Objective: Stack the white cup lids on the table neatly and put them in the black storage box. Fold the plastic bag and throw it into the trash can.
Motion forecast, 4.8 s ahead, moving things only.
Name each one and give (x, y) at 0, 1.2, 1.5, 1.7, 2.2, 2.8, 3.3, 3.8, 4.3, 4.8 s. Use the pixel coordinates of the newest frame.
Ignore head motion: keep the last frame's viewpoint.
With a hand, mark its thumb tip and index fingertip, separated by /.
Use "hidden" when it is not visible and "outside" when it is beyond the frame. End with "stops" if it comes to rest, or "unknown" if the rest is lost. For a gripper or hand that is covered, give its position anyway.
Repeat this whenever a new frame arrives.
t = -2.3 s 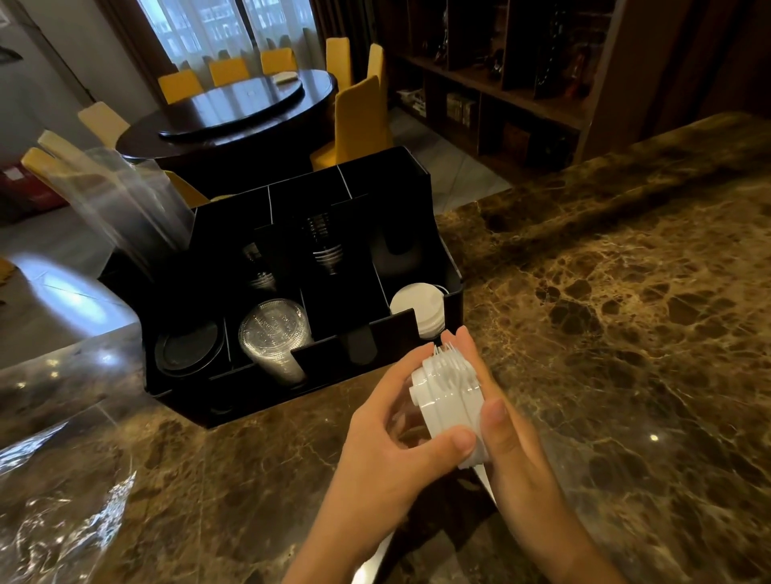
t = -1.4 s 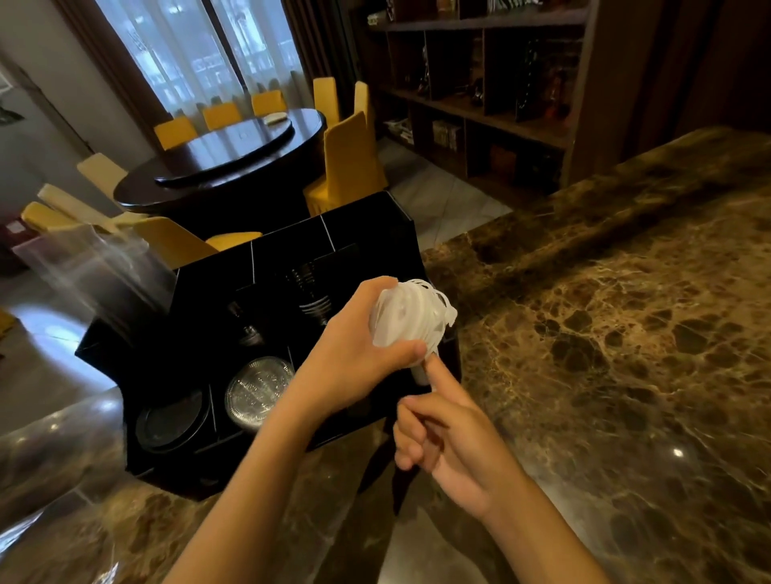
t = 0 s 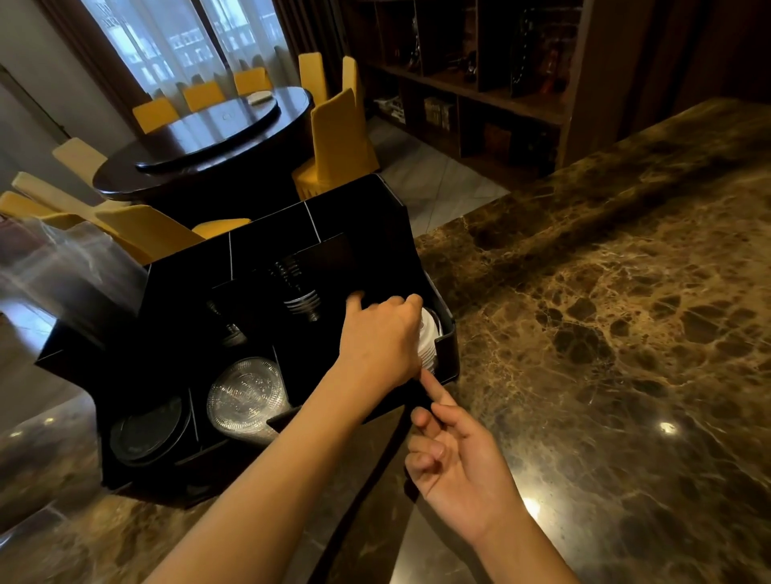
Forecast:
stack of white cup lids: (423, 336) (399, 344) (399, 344) hidden hidden hidden hidden hidden hidden hidden
clear plastic bag: (36, 551) (36, 551) (36, 551) (36, 551) (36, 551) outside outside outside outside outside
left hand: (415, 352)/(411, 313) (197, 545)/(191, 516) outside outside outside outside outside outside outside outside
right hand: (428, 406)/(416, 374) (299, 467)/(266, 450) outside outside outside outside outside outside outside outside

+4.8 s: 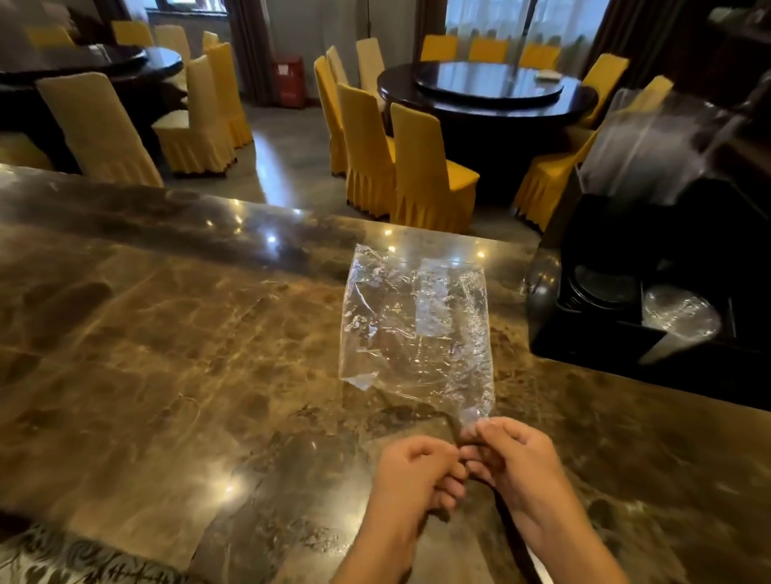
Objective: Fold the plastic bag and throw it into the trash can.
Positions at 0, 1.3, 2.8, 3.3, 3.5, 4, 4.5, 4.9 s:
clear plastic bag: (419, 331) (444, 346) (431, 371) (432, 371) (429, 369) (430, 372) (431, 374) (418, 363)
left hand: (450, 454)/(460, 463) (361, 413)/(359, 434) (392, 392)/(370, 371) (395, 374)/(381, 340) (421, 368)/(409, 332) (365, 305)/(349, 292) (368, 289)/(364, 289) (332, 282)/(335, 276)
right hand: (472, 426)/(466, 441) (537, 415)/(538, 446) (499, 400)/(512, 360) (494, 369)/(506, 338) (464, 360)/(467, 321) (484, 323)/(492, 302) (489, 290)/(500, 283) (485, 276)/(479, 271)

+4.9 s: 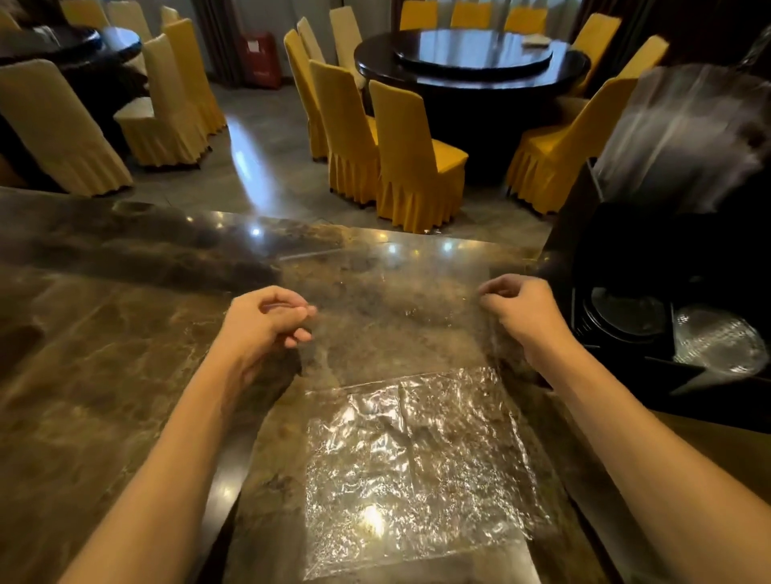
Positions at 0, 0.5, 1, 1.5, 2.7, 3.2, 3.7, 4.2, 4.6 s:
clear plastic bag: (410, 403) (402, 498) (405, 481) (408, 465) (402, 468) (393, 472) (383, 405) (407, 412) (421, 408)
left hand: (302, 316)/(304, 310) (272, 459)/(277, 448) (284, 504)/(302, 495) (382, 451)/(374, 404) (382, 389)/(385, 381) (356, 391)/(361, 387) (314, 398)/(316, 387) (335, 409)/(332, 412) (337, 403)/(337, 394)
right hand: (483, 298)/(476, 292) (519, 417)/(500, 429) (529, 434)/(513, 419) (397, 451)/(403, 405) (497, 435)/(493, 405) (542, 435)/(542, 406) (447, 396)/(438, 399) (460, 391)/(464, 404) (482, 392)/(480, 384)

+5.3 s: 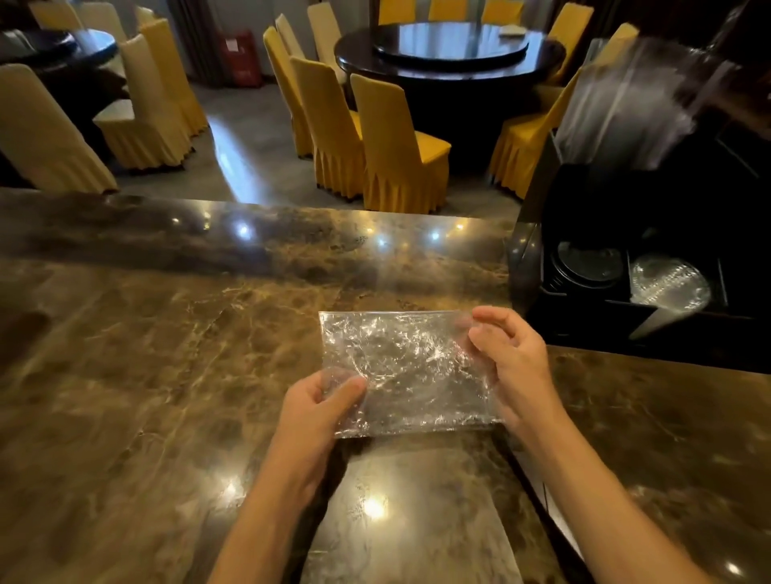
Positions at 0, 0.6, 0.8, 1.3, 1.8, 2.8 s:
clear plastic bag: (410, 372) (577, 421) outside hidden hidden outside
left hand: (367, 380)/(368, 382) (533, 439)/(535, 449) (696, 526)/(675, 547) outside unknown
right hand: (465, 330)/(471, 312) (670, 443)/(679, 468) outside unknown

